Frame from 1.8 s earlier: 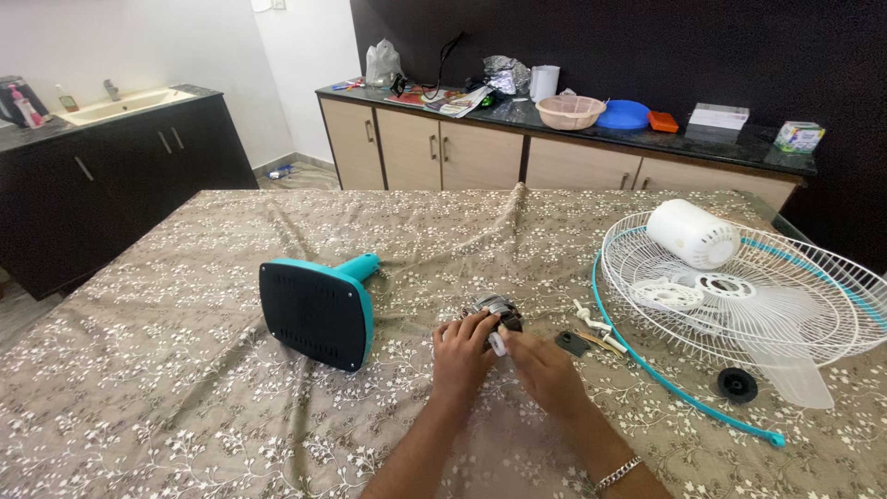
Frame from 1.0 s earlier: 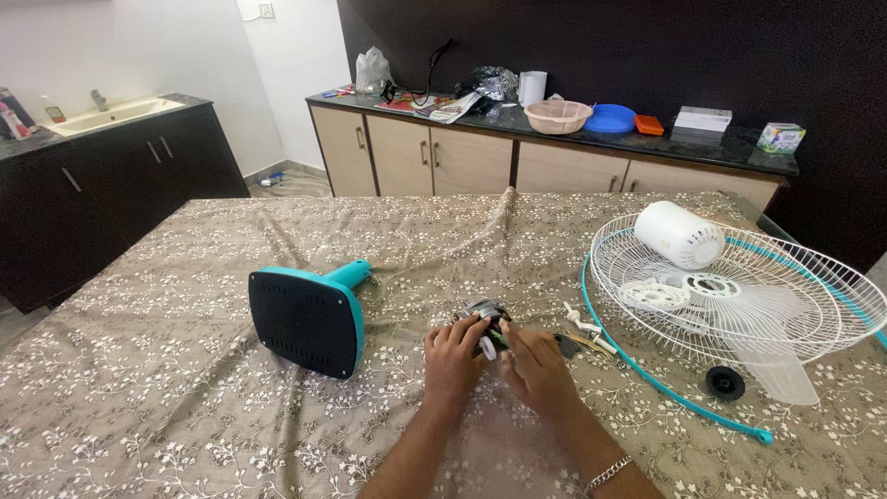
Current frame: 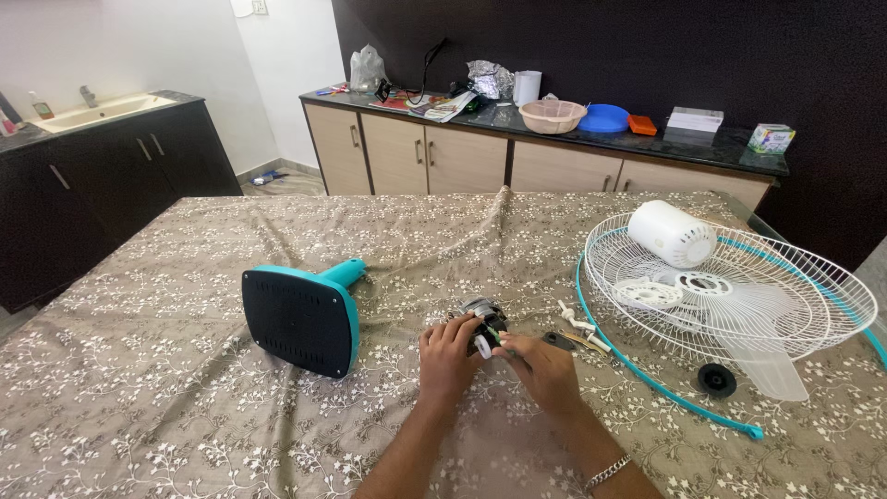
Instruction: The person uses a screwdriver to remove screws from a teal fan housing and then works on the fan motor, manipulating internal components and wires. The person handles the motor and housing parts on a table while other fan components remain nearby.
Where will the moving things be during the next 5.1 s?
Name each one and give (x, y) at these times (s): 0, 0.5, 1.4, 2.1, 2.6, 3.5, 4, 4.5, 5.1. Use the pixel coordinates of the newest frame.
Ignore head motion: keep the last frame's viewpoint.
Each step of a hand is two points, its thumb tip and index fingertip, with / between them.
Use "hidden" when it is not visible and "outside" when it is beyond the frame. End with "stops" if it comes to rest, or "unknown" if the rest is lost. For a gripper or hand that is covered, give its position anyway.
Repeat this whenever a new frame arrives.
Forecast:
right hand: (497, 355)/(508, 343) (498, 353)/(508, 340) (497, 360)/(486, 344) (496, 358)/(491, 336) (499, 358)/(497, 331) (497, 360)/(493, 337) (491, 359)/(487, 339) (496, 356)/(488, 346) (496, 359)/(486, 352)

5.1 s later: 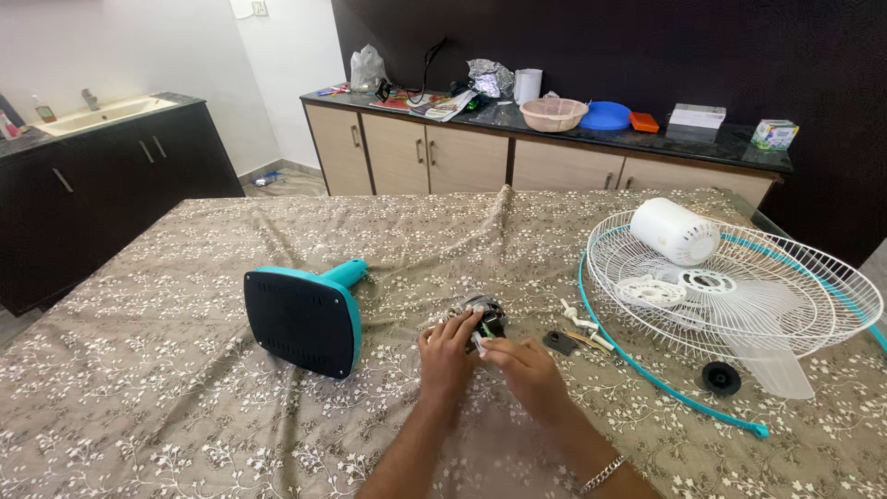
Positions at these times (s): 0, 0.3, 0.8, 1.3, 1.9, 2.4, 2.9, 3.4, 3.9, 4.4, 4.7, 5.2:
metal fan motor with white gear: (482, 317) (482, 319) (494, 326) (498, 328) (500, 326) (499, 329) (503, 327) stops
green-handled screwdriver: (489, 334) (508, 334) (587, 310) hidden hidden (560, 335) (546, 350) (548, 342) (554, 339) (548, 343) stops
left hand: (486, 354)/(475, 312) (484, 357)/(479, 313) (504, 360)/(498, 326) (488, 351)/(492, 328) (493, 347)/(474, 327) (477, 348)/(477, 326) (485, 358)/(485, 336) (510, 365)/(507, 346) (512, 352)/(510, 338) (521, 350)/(518, 337) (511, 338)/(517, 324) (501, 357)/(498, 349)
right hand: (498, 359)/(487, 352) (506, 339)/(512, 330) (586, 310)/(583, 307) (584, 341)/(581, 331) (579, 342)/(584, 338) (541, 331)/(533, 334) (526, 354)/(531, 357) (529, 341)/(540, 337) (535, 334)/(543, 334) (529, 352)/(538, 337) (531, 344)/(532, 336) (527, 332)/(529, 317)

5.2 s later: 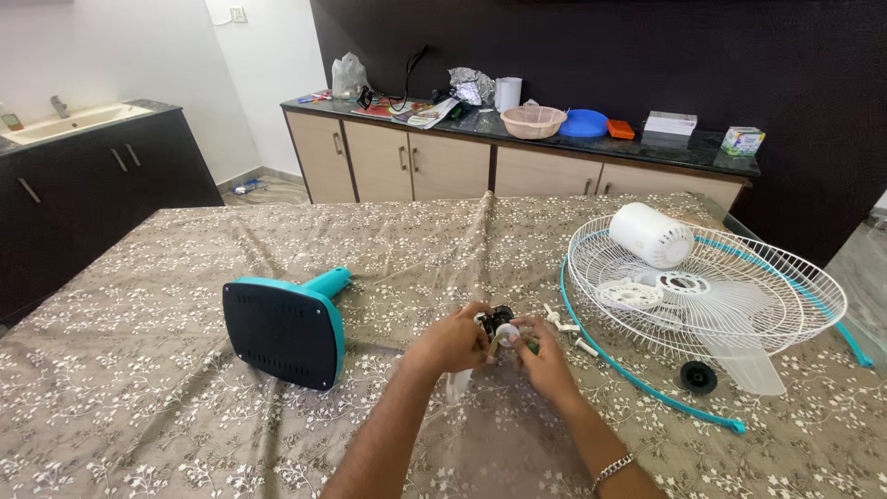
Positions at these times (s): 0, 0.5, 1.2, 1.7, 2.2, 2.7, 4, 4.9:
green-handled screwdriver: (531, 345) (530, 346) (532, 344) (540, 344) (544, 343) (543, 344) hidden (565, 347)
left hand: (487, 364)/(484, 356) (489, 356)/(480, 354) (497, 355)/(492, 335) (494, 348)/(495, 338) (506, 351)/(499, 338) (504, 347)/(510, 301) (502, 344)/(507, 301) (504, 325)/(506, 303)
right hand: (513, 338)/(514, 323) (505, 340)/(506, 330) (510, 339)/(513, 331) (516, 341)/(516, 329) (521, 339)/(521, 330) (519, 344)/(519, 332) (508, 356)/(521, 340) (516, 341)/(516, 329)

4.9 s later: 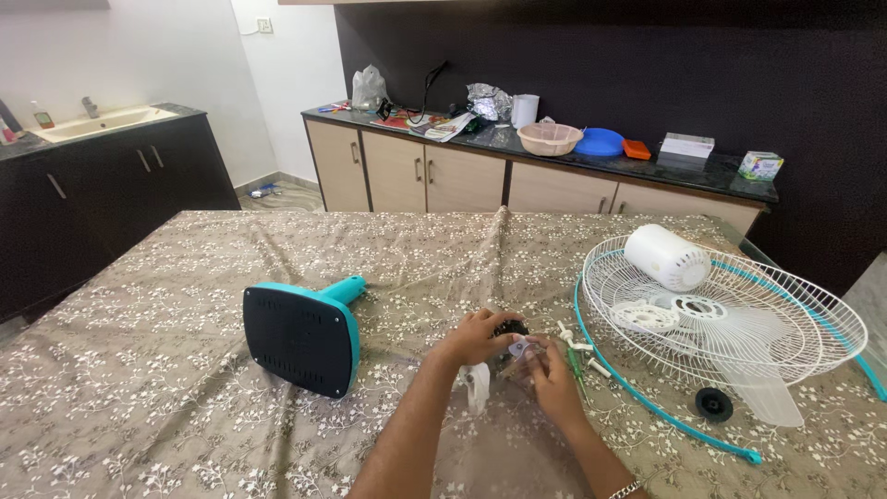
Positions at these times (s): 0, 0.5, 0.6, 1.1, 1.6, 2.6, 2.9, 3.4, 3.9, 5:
left hand: (516, 340)/(519, 319) (523, 355)/(538, 332) (520, 357)/(536, 345) (520, 352)/(534, 341) (518, 332)/(521, 326) (518, 347)/(525, 332) (518, 351)/(524, 333) (521, 353)/(526, 332) (524, 356)/(523, 333) (522, 345)/(525, 332)
right hand: (528, 357)/(528, 345) (527, 363)/(543, 346) (526, 363)/(538, 346) (525, 363)/(529, 347) (523, 364)/(526, 349) (520, 354)/(531, 341) (517, 356)/(526, 339) (520, 355)/(524, 342) (522, 358)/(524, 344) (599, 374)/(593, 372)

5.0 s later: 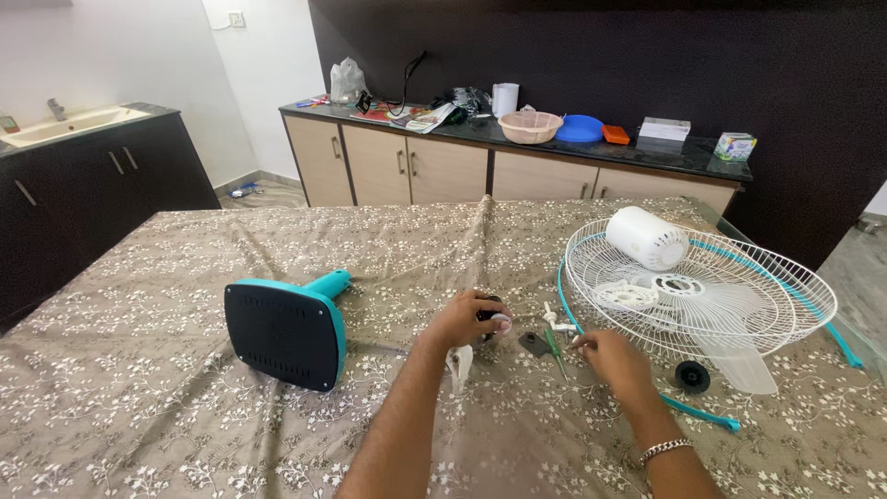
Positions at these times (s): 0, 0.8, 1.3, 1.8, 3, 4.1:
right hand: (583, 352)/(577, 350) (581, 351)/(585, 348) (583, 356)/(588, 351) (553, 335)/(558, 335) (517, 322)/(511, 321) (519, 324)/(514, 322)

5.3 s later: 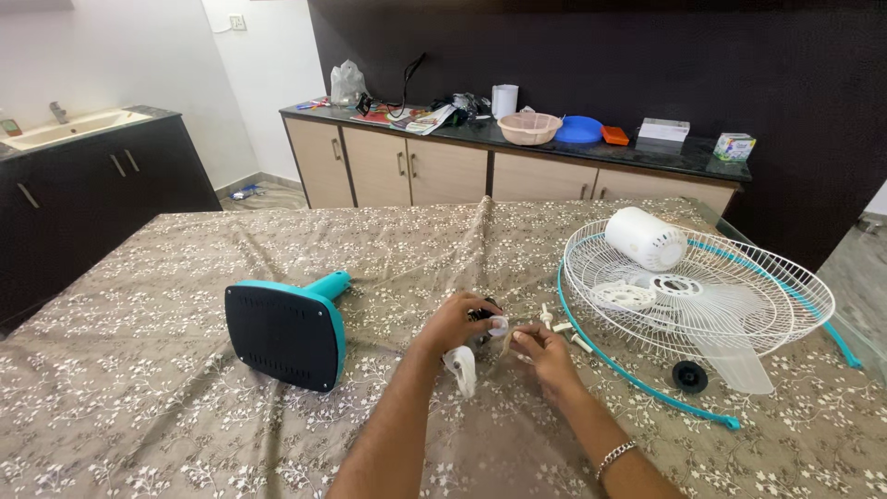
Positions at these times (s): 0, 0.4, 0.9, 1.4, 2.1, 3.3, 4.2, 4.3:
left hand: (498, 326)/(497, 312) (497, 324)/(499, 313) (488, 307)/(483, 299) (489, 317)/(505, 312) (496, 322)/(503, 312) (494, 328)/(504, 314) (498, 344)/(504, 316) (499, 345)/(506, 317)
right hand: (520, 337)/(517, 334) (509, 339)/(507, 339) (507, 345)/(504, 343) (506, 330)/(500, 326) (506, 328)/(503, 324) (504, 331)/(500, 326) (512, 335)/(509, 331) (511, 334)/(510, 330)

